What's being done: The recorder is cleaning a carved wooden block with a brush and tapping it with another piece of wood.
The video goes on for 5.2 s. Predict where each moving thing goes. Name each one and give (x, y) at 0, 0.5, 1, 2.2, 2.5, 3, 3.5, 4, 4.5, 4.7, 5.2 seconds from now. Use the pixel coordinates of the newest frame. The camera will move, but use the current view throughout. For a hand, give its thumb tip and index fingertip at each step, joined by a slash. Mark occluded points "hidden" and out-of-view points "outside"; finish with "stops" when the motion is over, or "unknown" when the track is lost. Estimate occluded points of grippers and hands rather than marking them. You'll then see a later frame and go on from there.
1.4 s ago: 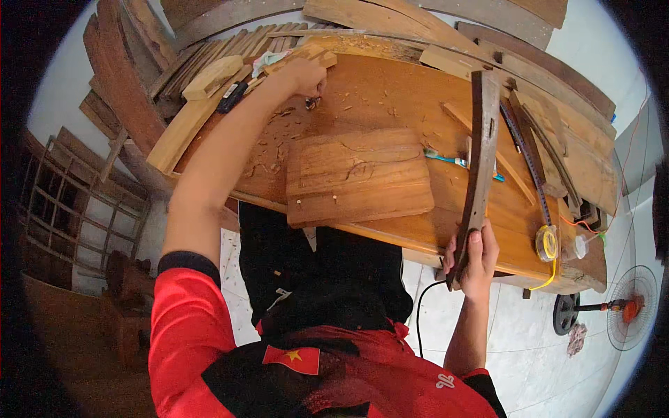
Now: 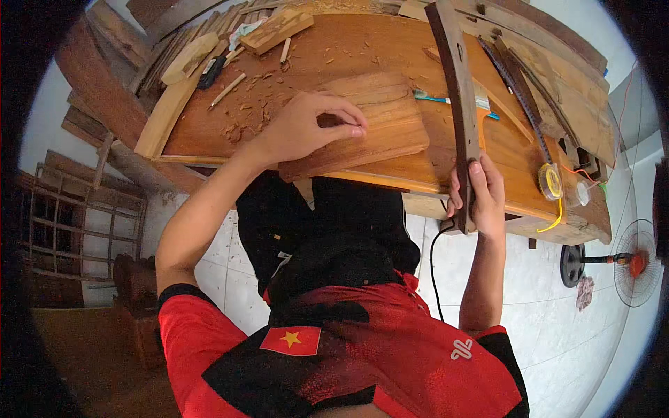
long dark wooden stick: (464, 113) (463, 114) (437, 126) (438, 177) (438, 170) (446, 156) (452, 152) (434, 153) (469, 99) (437, 125) (429, 145)
left hand: (355, 135)/(357, 129) (358, 136)/(359, 130) (357, 138)/(359, 127) (357, 138)/(349, 113) (359, 140)/(346, 115) (360, 140)/(353, 109) (358, 143)/(353, 111) (321, 173)/(321, 116) (328, 172)/(322, 121) (327, 171)/(324, 121) unknown
right hand: (470, 161)/(455, 163) (470, 160)/(454, 162) (458, 177)/(455, 182) (474, 232)/(485, 212) (474, 234)/(487, 210) (478, 231)/(493, 208) (488, 222)/(500, 200) (480, 216)/(493, 194) (474, 205)/(490, 184) (468, 207)/(483, 183) (471, 210)/(482, 191)

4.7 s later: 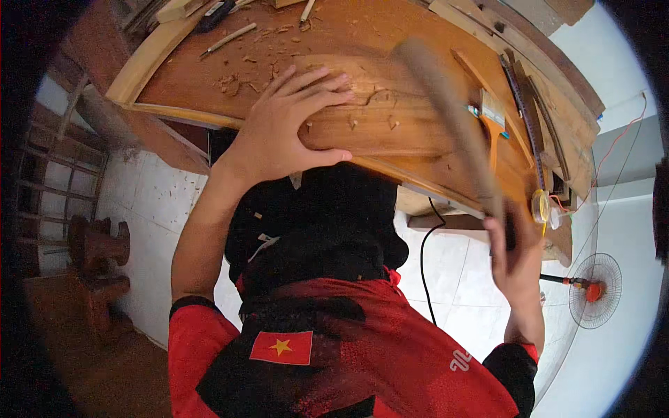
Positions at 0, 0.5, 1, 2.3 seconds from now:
long dark wooden stick: (467, 134) (452, 150) (491, 124) (474, 122)
right hand: (482, 220)/(497, 201) (483, 224)/(493, 207) (502, 215)/(507, 204) (475, 174)/(463, 179)

